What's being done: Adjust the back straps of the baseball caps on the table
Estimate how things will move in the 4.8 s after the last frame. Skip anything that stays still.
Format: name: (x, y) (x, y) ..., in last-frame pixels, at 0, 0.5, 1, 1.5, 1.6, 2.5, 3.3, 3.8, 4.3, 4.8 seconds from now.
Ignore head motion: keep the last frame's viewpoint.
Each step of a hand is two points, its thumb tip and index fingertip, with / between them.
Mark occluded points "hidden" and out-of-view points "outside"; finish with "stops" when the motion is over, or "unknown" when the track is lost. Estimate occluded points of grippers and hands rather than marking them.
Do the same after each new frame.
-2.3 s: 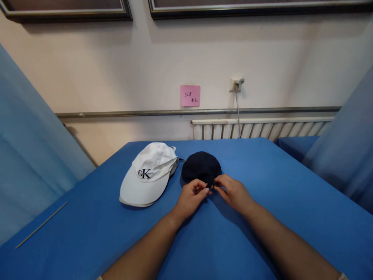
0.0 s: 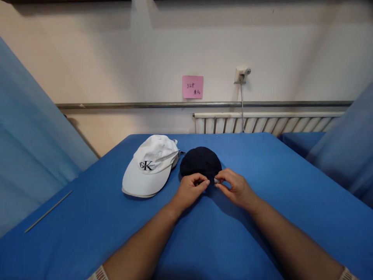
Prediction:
left hand: (210, 182)/(209, 186) (211, 183)/(211, 187) (210, 184)/(211, 186) (211, 184)/(212, 187) (211, 183)/(211, 185) (207, 185)/(210, 184) (211, 189)/(212, 183) (209, 190)/(211, 185) (209, 185)/(209, 179) (208, 186)/(209, 183)
right hand: (219, 185)/(215, 182) (218, 186)/(215, 183) (218, 186)/(215, 184) (216, 188)/(215, 184) (217, 187)/(215, 183) (215, 187)/(214, 183) (212, 185)/(212, 183) (213, 182)/(217, 185) (218, 177)/(221, 181) (218, 176)/(221, 181)

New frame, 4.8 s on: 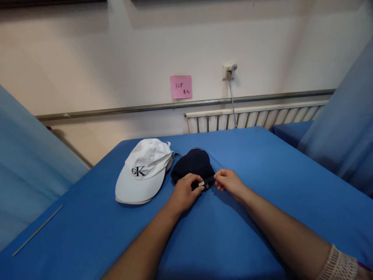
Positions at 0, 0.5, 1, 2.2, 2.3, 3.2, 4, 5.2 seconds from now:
dark navy baseball cap: (193, 166) (194, 164) (195, 164) stops
left hand: (203, 187)/(204, 183) (202, 180)/(200, 177) (202, 181)/(203, 180) (206, 183)/(209, 177) (206, 182)/(209, 178) (205, 181)/(207, 178) (210, 175)/(209, 178) (206, 181)/(206, 174)
right hand: (213, 175)/(215, 180) (209, 182)/(210, 181) (205, 182)/(208, 182) (209, 178)/(213, 180) (209, 180)/(212, 181) (205, 181)/(206, 183) (203, 181)/(209, 184) unknown

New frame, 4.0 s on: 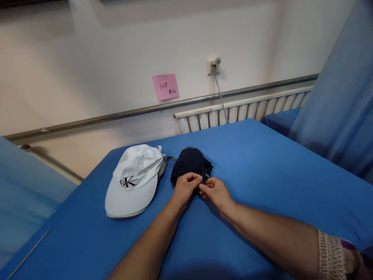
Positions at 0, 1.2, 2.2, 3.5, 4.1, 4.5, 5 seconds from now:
dark navy baseball cap: (191, 164) (188, 166) (186, 170) (185, 167) (187, 170) (189, 168) (190, 167)
left hand: (203, 177)/(202, 180) (200, 184)/(200, 177) (188, 179)/(190, 181) (191, 185)/(194, 182) (195, 185)/(195, 184) (198, 185)/(200, 187) (199, 186)/(199, 182)

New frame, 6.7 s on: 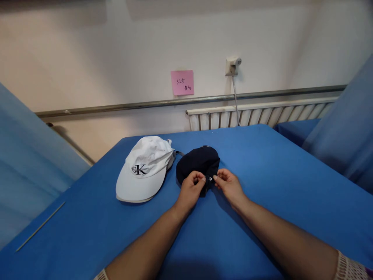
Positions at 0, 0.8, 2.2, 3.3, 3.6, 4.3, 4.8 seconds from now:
left hand: (207, 178)/(205, 181) (207, 184)/(208, 181) (207, 186)/(207, 180) (205, 183)/(206, 175) (208, 187)/(208, 181) (208, 189)/(209, 183) (206, 187)/(208, 183)

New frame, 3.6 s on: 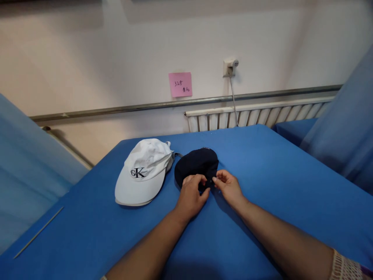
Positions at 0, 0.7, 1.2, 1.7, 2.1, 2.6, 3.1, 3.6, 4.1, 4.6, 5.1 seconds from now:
left hand: (207, 189)/(207, 183) (207, 191)/(209, 185) (206, 189)/(208, 185) (205, 185)/(210, 182) (205, 184)/(206, 185) (206, 184)/(207, 181) (204, 185)/(210, 179) (201, 181)/(205, 176) (208, 187)/(208, 183) (211, 188)/(210, 185) (205, 181)/(204, 180)
right hand: (212, 178)/(216, 179) (211, 178)/(216, 179) (211, 177)/(216, 179) (211, 178)/(216, 180) (211, 178)/(215, 180) (212, 177)/(216, 178) (214, 175)/(219, 175) (214, 180)/(209, 173) (212, 180)/(213, 184) (211, 179)/(212, 180) (208, 185)/(208, 185)

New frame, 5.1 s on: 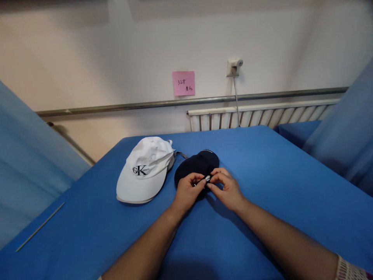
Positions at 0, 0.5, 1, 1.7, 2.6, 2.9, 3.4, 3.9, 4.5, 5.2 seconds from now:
dark navy baseball cap: (196, 169) (197, 170) (197, 169) (197, 170) (199, 169) (204, 169) (205, 175) (207, 175) (208, 178) (211, 180)
left hand: (207, 180)/(206, 179) (206, 180)/(205, 177) (205, 180)/(203, 175) (201, 178)/(201, 175) (206, 187)/(208, 193) (208, 199)/(218, 199) (195, 176)/(194, 172) (198, 177)/(199, 179) (197, 173)/(199, 178) (202, 182)/(201, 187)
right hand: (210, 185)/(210, 184) (214, 178)/(214, 180) (213, 181)/(215, 180) (217, 182)/(214, 181) (224, 180)/(220, 178) (231, 180)/(224, 178) (219, 178)/(216, 177) (217, 179)/(214, 171) (220, 174)/(219, 174) (223, 169)/(219, 172)

